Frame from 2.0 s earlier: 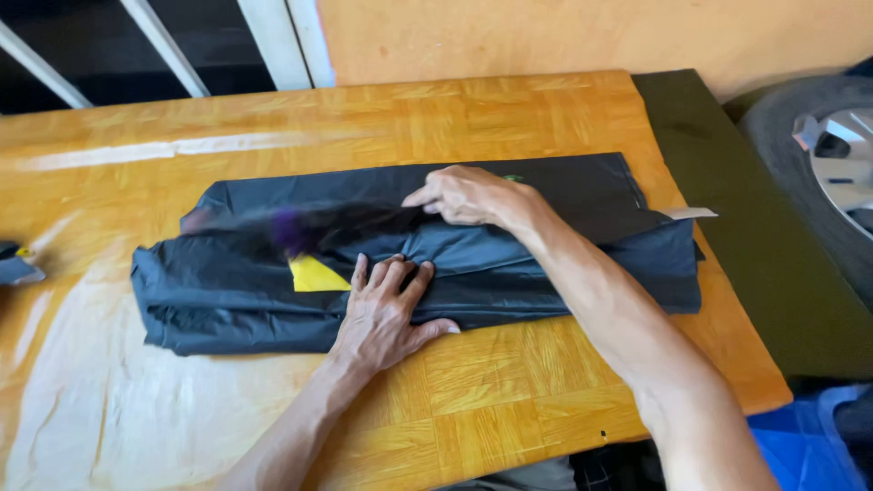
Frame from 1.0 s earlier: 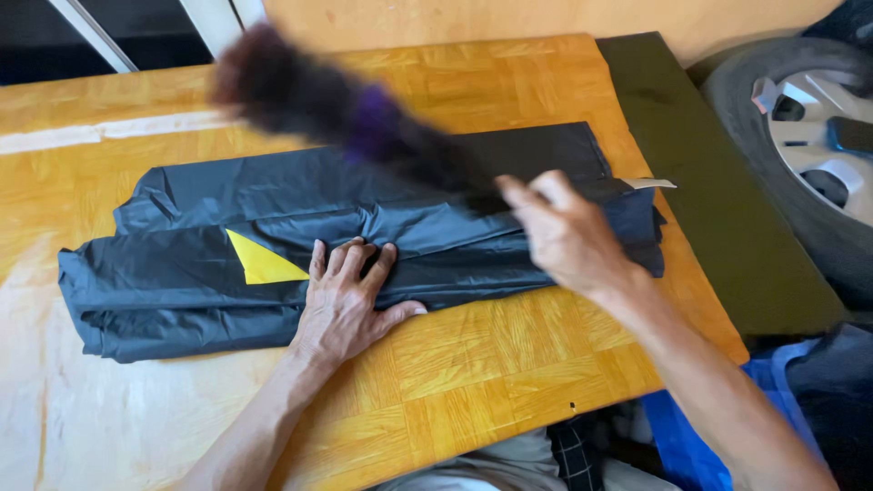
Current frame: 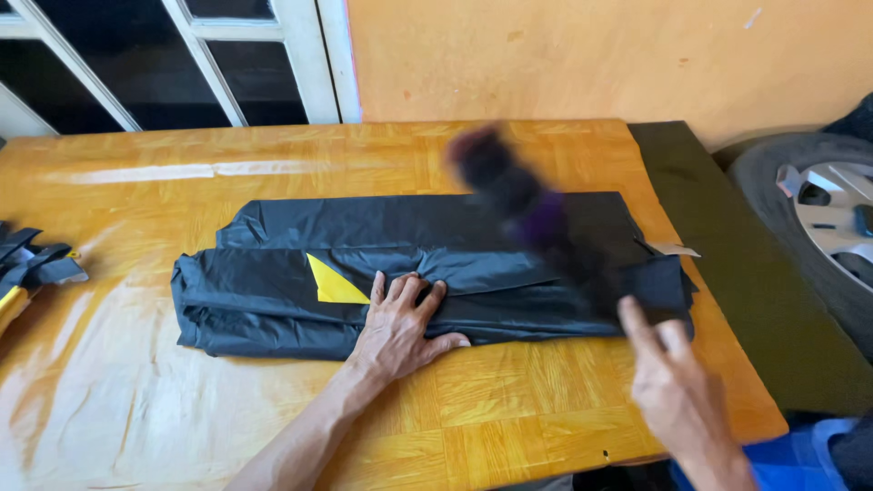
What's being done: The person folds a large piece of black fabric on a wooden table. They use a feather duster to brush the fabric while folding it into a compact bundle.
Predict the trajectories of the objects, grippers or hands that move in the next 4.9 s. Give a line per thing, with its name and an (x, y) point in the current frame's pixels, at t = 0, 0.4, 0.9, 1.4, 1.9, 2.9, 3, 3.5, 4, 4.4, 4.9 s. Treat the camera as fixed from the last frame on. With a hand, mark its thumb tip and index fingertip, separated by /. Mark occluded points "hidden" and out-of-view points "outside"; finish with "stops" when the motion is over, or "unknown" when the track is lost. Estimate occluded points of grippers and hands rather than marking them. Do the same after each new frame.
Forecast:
black fabric with yellow patch: (430, 273) (431, 273) (431, 274) (440, 269) (443, 272) (425, 266) (427, 269) (426, 284) (428, 286) (437, 168) (435, 274)
black and purple feather duster: (559, 243) (671, 264) (714, 259) stops
left hand: (468, 341)/(442, 283) (467, 343)/(441, 285) (442, 296)/(432, 265) (402, 201)/(408, 167) (416, 272)/(430, 268) (404, 207)/(400, 199) (405, 214)/(399, 203) (404, 232)/(399, 218) (364, 244)/(371, 220) (330, 150)/(337, 134) (369, 340)/(362, 316)
right hand: (648, 364)/(629, 305) (717, 375)/(712, 345) (737, 351)/(748, 317) (733, 350)/(751, 320) (736, 348)/(750, 324) (571, 318)/(582, 279) (557, 326)/(568, 291) (517, 331)/(527, 287) (531, 237)/(519, 207) (585, 144)/(576, 153) (514, 366)/(517, 311)

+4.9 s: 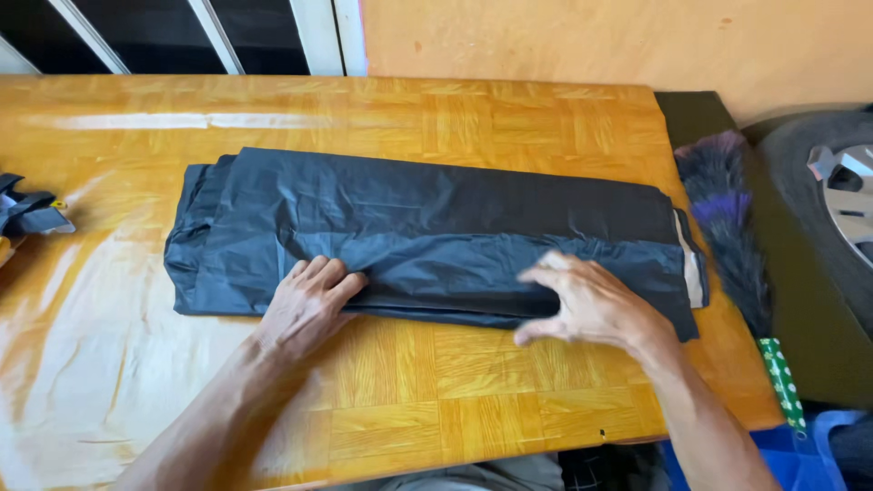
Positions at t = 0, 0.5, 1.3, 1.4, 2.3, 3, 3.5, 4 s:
black fabric with yellow patch: (436, 243) (440, 246) (426, 253) (425, 253) (421, 255) (401, 259) (393, 257) (385, 259)
left hand: (365, 308)/(359, 282) (410, 258)/(406, 218) (419, 263)/(392, 196) (420, 262)/(392, 195) (400, 205)/(370, 164) (381, 211)/(336, 163) stops
right hand: (515, 342)/(520, 285) (423, 255)/(445, 204) (390, 210)/(416, 175) (430, 205)/(460, 172) (547, 202)/(587, 180) (569, 202)/(614, 183) (679, 189)/(678, 173) (614, 212)/(623, 207)

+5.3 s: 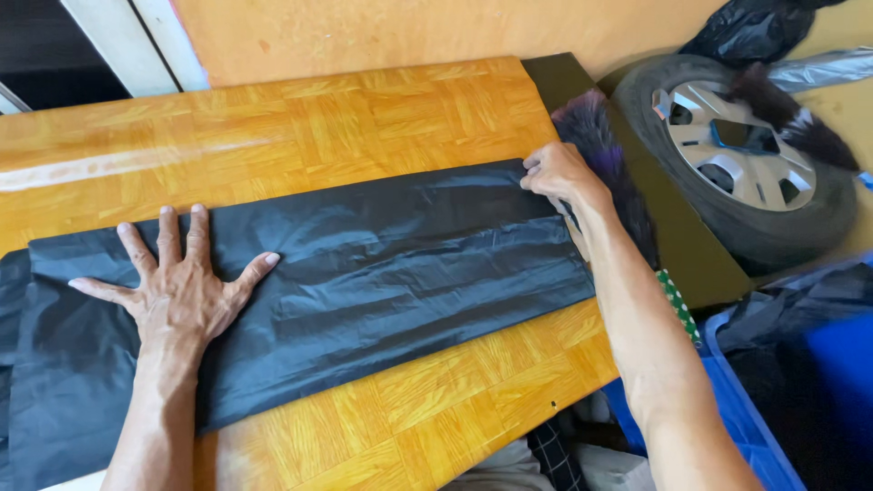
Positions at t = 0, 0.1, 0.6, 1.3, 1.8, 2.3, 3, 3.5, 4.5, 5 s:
black fabric with yellow patch: (284, 303) (285, 302) (283, 302) (282, 300) (283, 301) (282, 301) (282, 300) (276, 301) (333, 285) (328, 289)
left hand: (271, 253)/(198, 205) (272, 252)/(199, 205) (270, 253)/(200, 205) (271, 252)/(200, 204) (271, 251)/(199, 205) (271, 252)/(199, 205) (272, 251)/(200, 206) (275, 248)/(200, 204) (217, 235)/(173, 209) (90, 264)/(13, 221)
right hand: (528, 184)/(528, 167) (535, 174)/(527, 165) (523, 190)/(514, 176) (521, 175)/(524, 175) (533, 186)/(524, 183) (526, 187)/(531, 196) (546, 163)/(544, 175) (443, 217)/(463, 174) (236, 268)/(237, 210) (231, 303)/(220, 236)

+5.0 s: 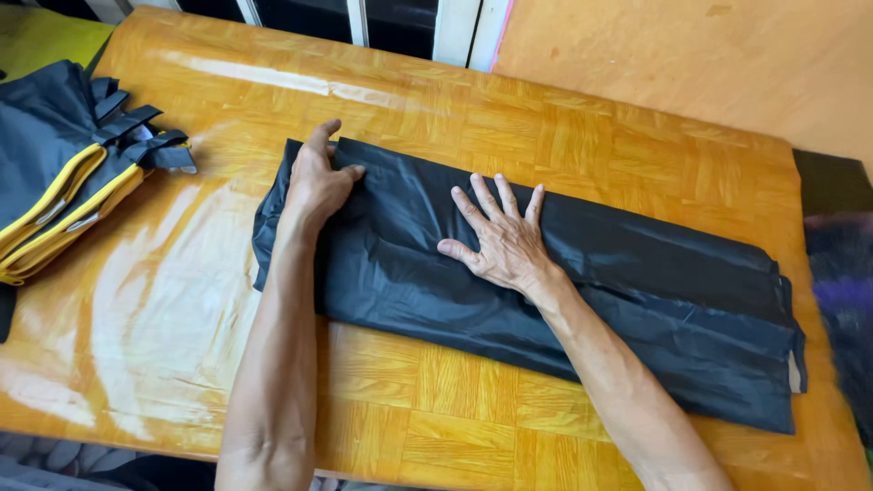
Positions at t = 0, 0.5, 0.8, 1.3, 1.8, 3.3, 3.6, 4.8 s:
left hand: (360, 171)/(335, 121) (367, 176)/(356, 142) (460, 193)/(461, 161) (480, 205)/(458, 179) (502, 239)/(466, 178) (453, 202)/(405, 155) (533, 289)/(506, 218) (522, 286)/(506, 224)
right hand: (441, 247)/(454, 192) (398, 258)/(424, 191) (401, 264)/(435, 187) (431, 267)/(473, 185) (585, 240)/(650, 218) (644, 249)/(699, 230) (647, 252)/(701, 228) (493, 342)/(528, 279)

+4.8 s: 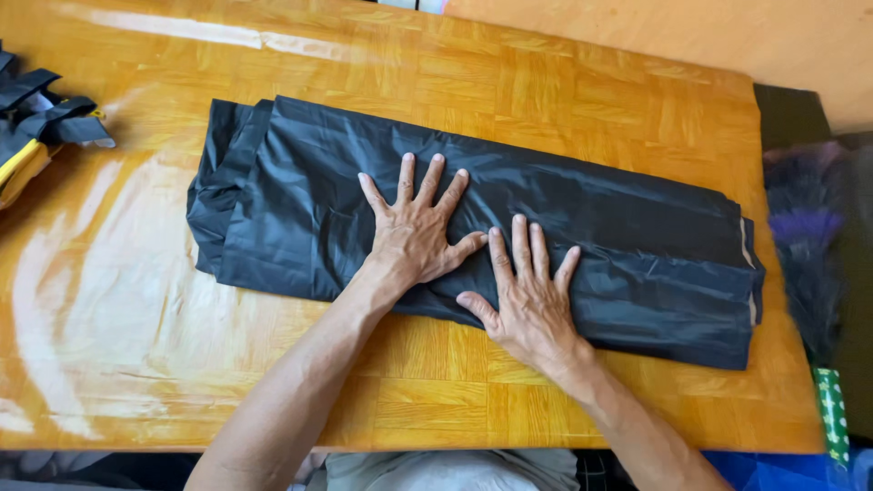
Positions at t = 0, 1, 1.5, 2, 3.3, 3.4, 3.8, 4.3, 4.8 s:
black fabric with yellow patch: (464, 232) (474, 227) (480, 231) (484, 232) (486, 237) (485, 237) (485, 236) (486, 235) (491, 241)
left hand: (486, 240)/(466, 176) (498, 252)/(472, 195) (494, 301)/(470, 225) (436, 308)/(449, 284) (382, 290)/(398, 282) (382, 293)/(396, 286) (384, 297)/(398, 286) (393, 272)/(408, 255) (396, 191)/(398, 196)
right hand: (460, 299)/(492, 232) (471, 188)/(486, 150) (465, 191)/(488, 144) (464, 192)/(486, 149) (443, 315)/(438, 258) (447, 312)/(434, 257) (446, 315)/(433, 258) (482, 298)/(445, 250) (507, 287)/(530, 231)

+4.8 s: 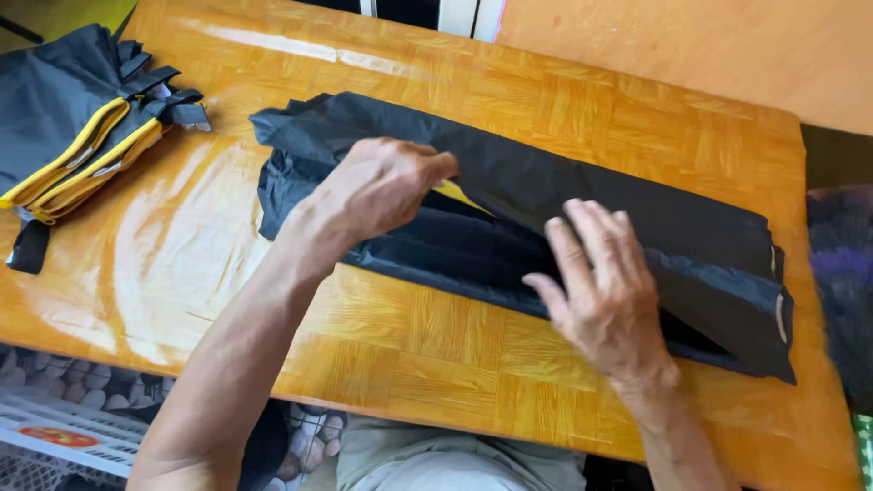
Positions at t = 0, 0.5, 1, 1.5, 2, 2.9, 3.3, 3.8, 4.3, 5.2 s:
black fabric with yellow patch: (516, 232) (535, 226) (494, 211) (509, 222) (519, 221) (508, 219) (495, 200) (498, 197) (505, 206) (508, 205)
black and purple feather duster: (847, 300) (847, 300) (864, 300) (786, 297) (491, 266) (644, 388) (413, 239) (667, 295) (860, 363) (795, 335)
left hand: (435, 179)/(436, 184) (448, 129)/(459, 125) (417, 201)/(435, 192) (441, 218)/(420, 216) (463, 185)/(438, 182) (478, 163)/(454, 161) (476, 169)/(466, 165) (469, 167)/(454, 165) (452, 259)/(452, 220) (472, 205)/(465, 190)
right hand: (526, 274)/(550, 222) (432, 278)/(445, 220) (793, 394)/(831, 384) (794, 440)/(771, 428) (547, 371)/(550, 333) (662, 337)/(673, 333) (486, 344)/(489, 313) (695, 386)/(696, 363) (842, 474)/(851, 473) outside/(809, 462)

